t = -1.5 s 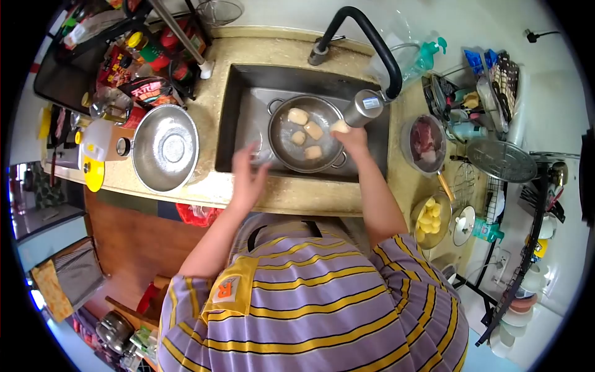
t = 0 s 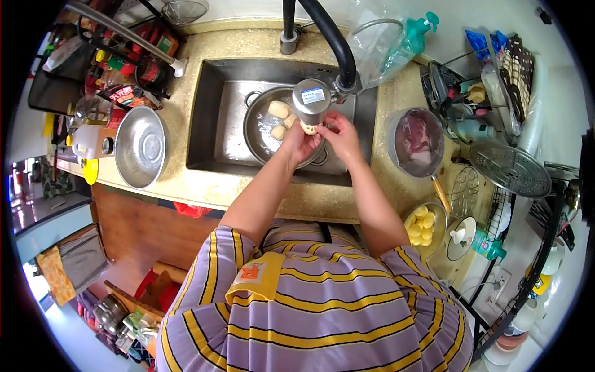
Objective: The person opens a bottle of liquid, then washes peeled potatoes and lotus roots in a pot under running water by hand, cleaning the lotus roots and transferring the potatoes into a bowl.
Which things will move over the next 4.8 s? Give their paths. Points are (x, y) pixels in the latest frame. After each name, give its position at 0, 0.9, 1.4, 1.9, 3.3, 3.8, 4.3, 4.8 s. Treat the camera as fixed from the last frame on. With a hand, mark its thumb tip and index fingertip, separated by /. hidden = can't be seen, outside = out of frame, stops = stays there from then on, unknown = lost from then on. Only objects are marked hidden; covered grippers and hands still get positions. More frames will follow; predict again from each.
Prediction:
peeled lotus root piece: (310, 126) (293, 129) (267, 173) (278, 165) (312, 130) (308, 129) (311, 128) (316, 125)
left hand: (306, 115)/(318, 116) (297, 128)/(294, 117) (279, 201)/(250, 154) (290, 201)/(269, 131) (315, 138)/(317, 121) (312, 138)/(312, 118) (316, 140)/(314, 115) (321, 135)/(318, 115)
right hand: (318, 127)/(322, 115) (310, 142)/(312, 126) (286, 178)/(287, 140) (294, 184)/(303, 144) (322, 134)/(324, 121) (319, 134)/(321, 120) (321, 133)/(322, 122) (326, 130)/(326, 121)

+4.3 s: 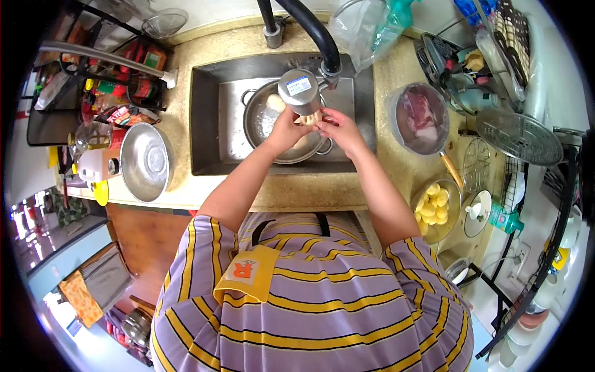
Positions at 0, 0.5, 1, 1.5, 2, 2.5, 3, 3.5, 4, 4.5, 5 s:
peeled lotus root piece: (309, 118) (313, 114) (314, 114) (314, 114) (310, 116) (310, 119) (310, 123) (311, 119) (301, 124) (269, 167) (233, 183)
left hand: (316, 129)/(310, 105) (320, 124)/(314, 104) (321, 120)/(318, 106) (320, 120)/(315, 106) (315, 122)/(308, 108) (317, 126)/(306, 109) (316, 130)/(310, 113) (313, 124)/(311, 114) (293, 116)/(311, 122) (218, 152)/(272, 136) (170, 186)/(245, 144)
right hand: (319, 122)/(319, 111) (324, 118)/(323, 109) (324, 121)/(324, 111) (321, 119)/(323, 110) (318, 123)/(320, 111) (319, 127)/(319, 114) (318, 131)/(320, 119) (319, 128)/(322, 114) (306, 138)/(309, 115) (276, 186)/(275, 145) (249, 203)/(237, 164)

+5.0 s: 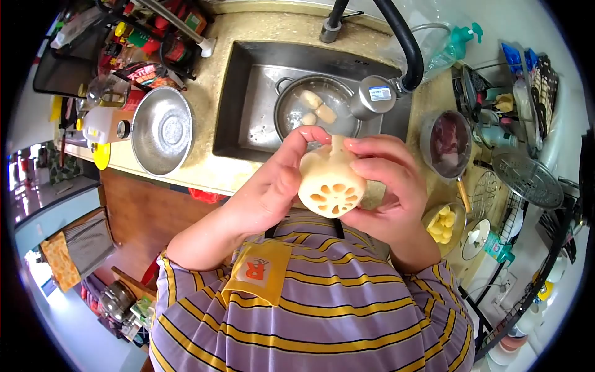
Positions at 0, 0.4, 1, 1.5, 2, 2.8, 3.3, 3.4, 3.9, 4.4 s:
peeled lotus root piece: (331, 181) (324, 180) (331, 161) (333, 163) (334, 189) (327, 175) (350, 119) (353, 120) stops
left hand: (275, 175)/(328, 139) (269, 173)/(326, 140) (290, 144)/(326, 136) (309, 131)/(331, 138) (326, 136)/(343, 164) (319, 127)/(335, 155) (344, 104)/(359, 117) (345, 103)/(360, 116) (353, 110)/(361, 116) (350, 110)/(359, 115)
right hand: (332, 204)/(352, 164) (326, 202)/(342, 165) (329, 183)/(347, 140) (328, 186)/(346, 147) (349, 211)/(350, 193) (332, 198)/(347, 165) (351, 129)/(355, 113) (353, 129)/(358, 112) stops

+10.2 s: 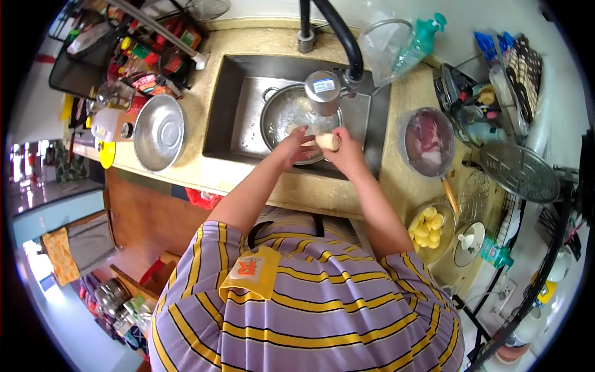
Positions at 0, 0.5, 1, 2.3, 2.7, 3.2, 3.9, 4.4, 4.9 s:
peeled lotus root piece: (327, 141) (292, 130) (263, 120) (159, 139) stops
left hand: (304, 130)/(307, 128) (230, 129)/(231, 123) (210, 148)/(214, 144) (313, 118)/(322, 120) (326, 115)/(335, 116) (319, 117)/(330, 119) (328, 116)/(337, 118) (319, 118)/(329, 118) (322, 116)/(329, 113)
right hand: (325, 149)/(332, 132) (293, 142)/(294, 124) (250, 132)/(249, 116) (320, 126)/(324, 116) (326, 128)/(331, 113) stops

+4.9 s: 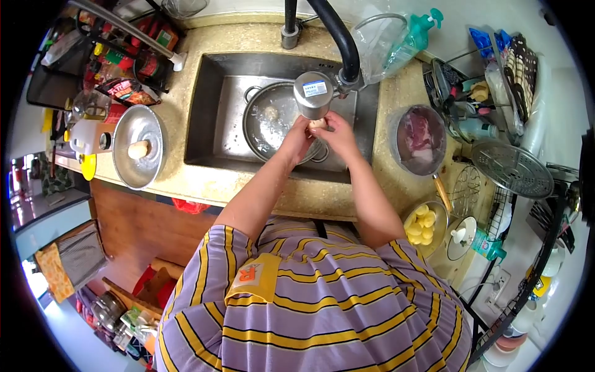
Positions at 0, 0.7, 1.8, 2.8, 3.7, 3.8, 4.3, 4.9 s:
peeled lotus root piece: (317, 124) (312, 122) (311, 120) (314, 122) (311, 122) (309, 124) (279, 142) (243, 149)
left hand: (308, 116)/(316, 113) (308, 117)/(326, 118) (307, 113)/(323, 117) (321, 126)/(314, 112) (319, 128)/(310, 112) (317, 129)/(308, 112) (266, 134)/(265, 130) (183, 152)/(184, 143)
right hand: (313, 130)/(317, 113) (312, 131)/(318, 112) (310, 128)/(316, 109) (320, 129)/(324, 109) (315, 132)/(321, 113) (312, 132)/(319, 113) (279, 148)/(276, 132) (228, 132)/(228, 120)

